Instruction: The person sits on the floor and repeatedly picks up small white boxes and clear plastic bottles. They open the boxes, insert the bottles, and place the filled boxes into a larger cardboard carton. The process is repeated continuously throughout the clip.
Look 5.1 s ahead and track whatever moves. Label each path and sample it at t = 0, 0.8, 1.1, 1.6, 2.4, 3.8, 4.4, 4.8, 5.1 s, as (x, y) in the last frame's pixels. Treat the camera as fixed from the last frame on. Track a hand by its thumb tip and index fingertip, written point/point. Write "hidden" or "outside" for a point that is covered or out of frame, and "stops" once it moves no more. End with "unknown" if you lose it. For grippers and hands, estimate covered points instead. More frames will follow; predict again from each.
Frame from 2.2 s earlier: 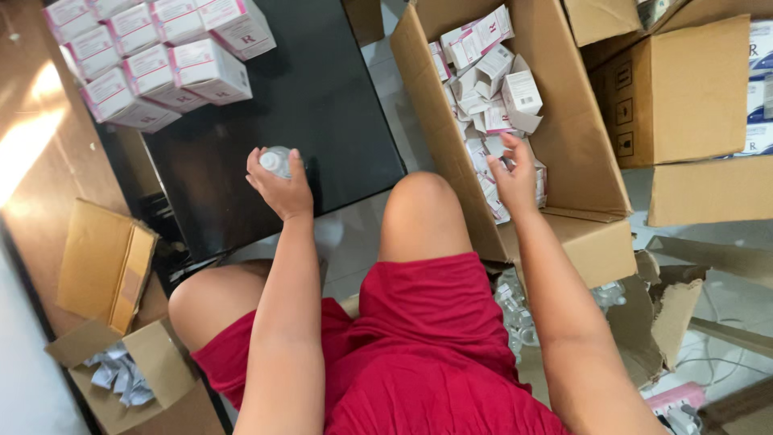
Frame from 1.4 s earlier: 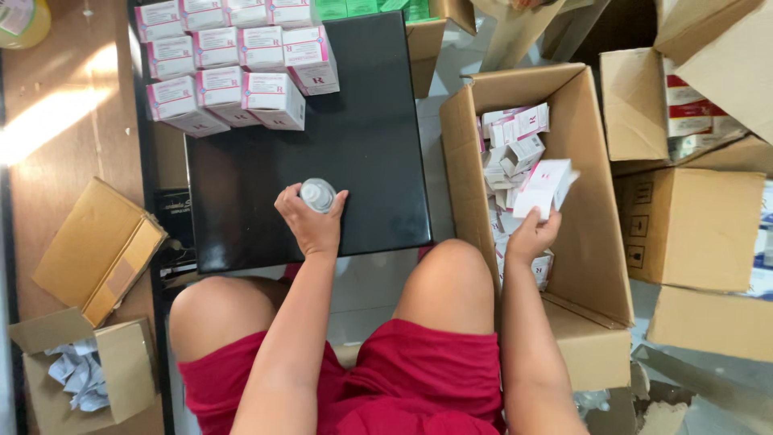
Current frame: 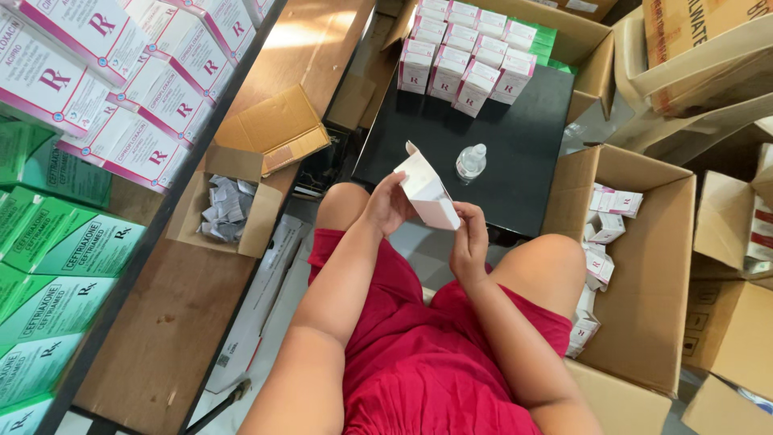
white and pink medicine box: (428, 193) (425, 193) (430, 197) (435, 191) (426, 200) (409, 175) (423, 192) (424, 197) (410, 159)
folded paper leaflet: hidden hidden hidden hidden hidden (458, 239) (472, 226) (472, 223) (458, 228)
left hand: (402, 173)/(423, 172) (405, 184)/(414, 170) (420, 195)/(419, 180) (425, 208)/(428, 185) (408, 184)/(417, 185) (391, 168)/(380, 149) (406, 182)/(406, 157) (418, 196)/(415, 166) (428, 176)/(396, 152)
right hand: (456, 221)/(453, 209) (451, 233)/(458, 217) (448, 233)/(451, 217) (470, 215)/(469, 203) (445, 237)/(440, 211) (456, 221)/(468, 217) (454, 218)/(458, 207) (449, 218)/(457, 216) (442, 224)/(445, 219)

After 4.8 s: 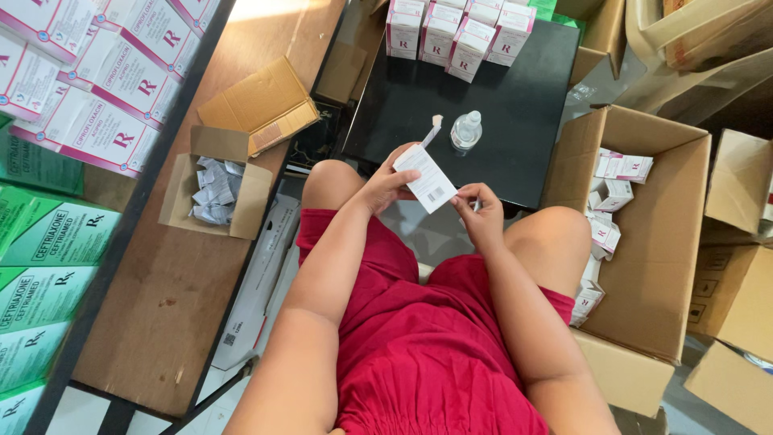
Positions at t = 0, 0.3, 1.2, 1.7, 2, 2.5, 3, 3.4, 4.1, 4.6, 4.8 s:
clear plastic bottle: (466, 132) (466, 132) (466, 132) (482, 163) (445, 215) (464, 188) (467, 180) (471, 186) (455, 195) (455, 193) (461, 168)
white and pink medicine box: (424, 178) (409, 138) (422, 126) (422, 126) (422, 126) (422, 126) (422, 126) (422, 126) (432, 133) (433, 133) (441, 135)
folded paper leaflet: (475, 204) (460, 209) (463, 174) (446, 199) (438, 212) (455, 193) (458, 184) (466, 191) (454, 199) (451, 197) (459, 174)
left hand: (417, 177)/(414, 145) (428, 155)/(394, 130) (445, 186)/(449, 170) (428, 195)/(432, 189) (445, 195)/(451, 197) (446, 193)/(455, 179) (466, 204)/(454, 172) (452, 196)/(442, 167) (434, 152)/(426, 124) (440, 155)/(431, 125) (445, 154)/(426, 129)
right hand: (451, 199)/(459, 196) (444, 205)/(447, 199) (491, 149)/(493, 150) (476, 173)/(494, 150) (447, 231)/(455, 202) (470, 192)/(475, 179) (483, 189)/(479, 170) (482, 196)/(477, 179) (467, 202)/(464, 186) (466, 202)/(464, 183) (476, 181)/(471, 159)

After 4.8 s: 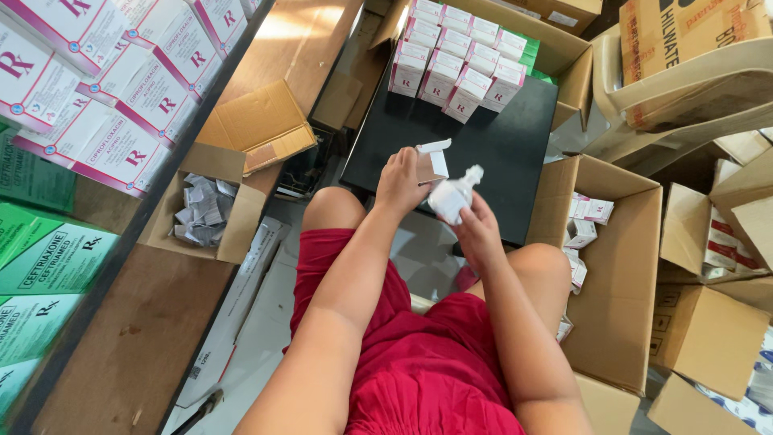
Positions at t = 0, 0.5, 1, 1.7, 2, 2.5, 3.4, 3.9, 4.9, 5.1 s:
clear plastic bottle: (453, 197) (440, 158) (437, 163) (437, 169) (433, 171) hidden hidden hidden hidden hidden
white and pink medicine box: (430, 164) (428, 180) (428, 174) (431, 173) (432, 171) (434, 168) (437, 168) (438, 171) (450, 180) (482, 157)
folded paper leaflet: (447, 202) (433, 163) (432, 168) hidden hidden hidden hidden hidden hidden hidden
left hand: (432, 182)/(416, 158) (436, 190)/(422, 159) (438, 189)/(417, 159) (436, 191)/(420, 156) (429, 183)/(422, 155) (436, 183)/(417, 156) (433, 187)/(421, 154) (435, 187)/(425, 156) (432, 198)/(438, 179) (440, 208)/(445, 182)
right hand: (463, 210)/(458, 188) (449, 167)/(449, 149) (433, 180)/(450, 149) (429, 184)/(450, 165) (426, 184)/(432, 163) (443, 173)/(442, 160) (443, 178)/(443, 167) (448, 179)/(449, 174) (442, 198)/(457, 186) (477, 173)/(493, 158)

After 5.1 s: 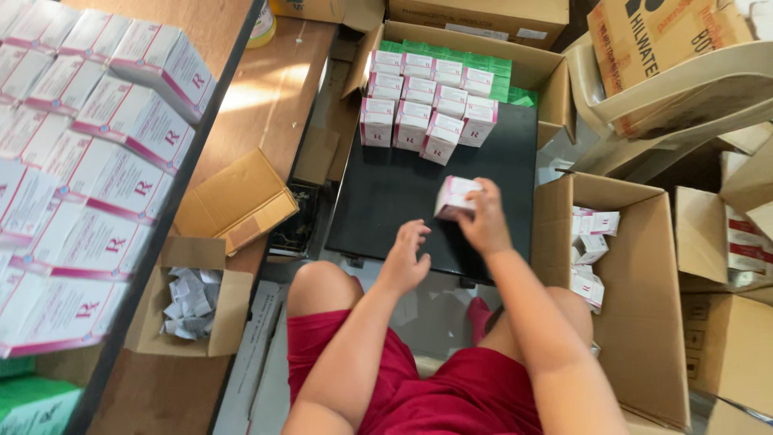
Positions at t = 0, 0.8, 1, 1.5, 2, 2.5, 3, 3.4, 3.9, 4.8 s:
white and pink medicine box: (458, 198) (470, 144) (462, 155) stops
folded paper leaflet: hidden hidden hidden hidden hidden (166, 298) (431, 316) (500, 353) (549, 399) (527, 413)
left hand: (426, 257)/(425, 231) (432, 258)/(432, 241) (434, 253)/(433, 236) (404, 239)/(402, 227) (180, 264)/(175, 257) (166, 311)/(159, 310) (441, 321)/(436, 314) (548, 396)/(539, 322) outside/(596, 384) (574, 432)/(576, 390)
right hand: (456, 214)/(469, 198) (462, 162)/(471, 142) (441, 193)/(457, 175) (477, 267)/(478, 247) (483, 257)/(486, 246) (463, 256)/(465, 245) (437, 356)/(450, 318) (543, 383)/(538, 382) outside outside

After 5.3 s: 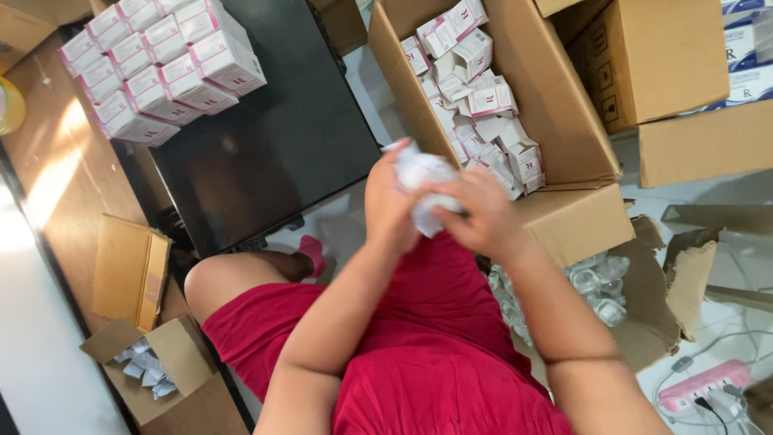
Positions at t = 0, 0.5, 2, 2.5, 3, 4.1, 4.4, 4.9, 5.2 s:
folded paper leaflet: (419, 181) (263, 134) (279, 164) stops
clear plastic bottle: (432, 197) (295, 148) stops
white and pink medicine box: hidden hidden (539, 96) (318, 202) (320, 230) (329, 261) (322, 242) (315, 202) (312, 228)
left hand: (428, 181)/(403, 141) (282, 137)/(281, 143) (247, 187)/(245, 180) (265, 277)/(277, 236) (329, 248)/(302, 214) (304, 273)/(323, 232) (258, 236)/(314, 219) (273, 246)/(299, 215) (299, 236)/(298, 216)
right hand: (436, 213)/(435, 189) (456, 149)/(456, 141) (549, 128)/(543, 125) (358, 213)/(364, 201) (328, 223)/(323, 193) (356, 255)/(340, 244) (341, 237)/(327, 227) (339, 219)/(326, 207) (335, 256)/(315, 245)

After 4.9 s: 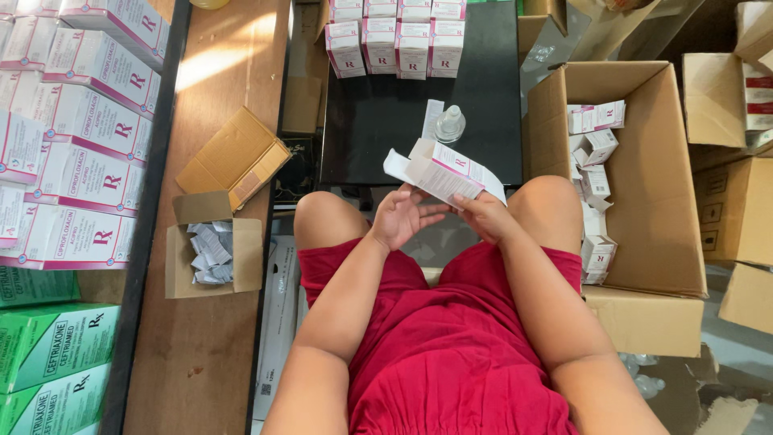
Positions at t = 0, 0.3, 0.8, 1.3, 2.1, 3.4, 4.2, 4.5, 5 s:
folded paper leaflet: (431, 120) (431, 120) (431, 120) (431, 120) (431, 120) (431, 120) (429, 129) (423, 134) (427, 198)
white and pink medicine box: (443, 174) (432, 192) (372, 165) (390, 167) (406, 167) (401, 166) (384, 144) stops
folded paper leaflet: hidden hidden (451, 181) (479, 140) (475, 134) stops
left hand: (404, 187)/(427, 177) (424, 191)/(419, 179) (364, 166)/(356, 157) (373, 170)/(385, 157) (403, 181)/(410, 165) (414, 183)/(401, 163) (393, 167)/(367, 144) (385, 167)/(348, 148) (432, 190)/(437, 169)
right hand: (457, 197)/(447, 183) (436, 225)/(427, 207) (471, 190)/(468, 175) (481, 164)/(501, 140) (445, 182)/(442, 170) (440, 190)/(447, 168) (427, 172)/(426, 150) (427, 171)/(426, 150) (444, 210)/(435, 191)

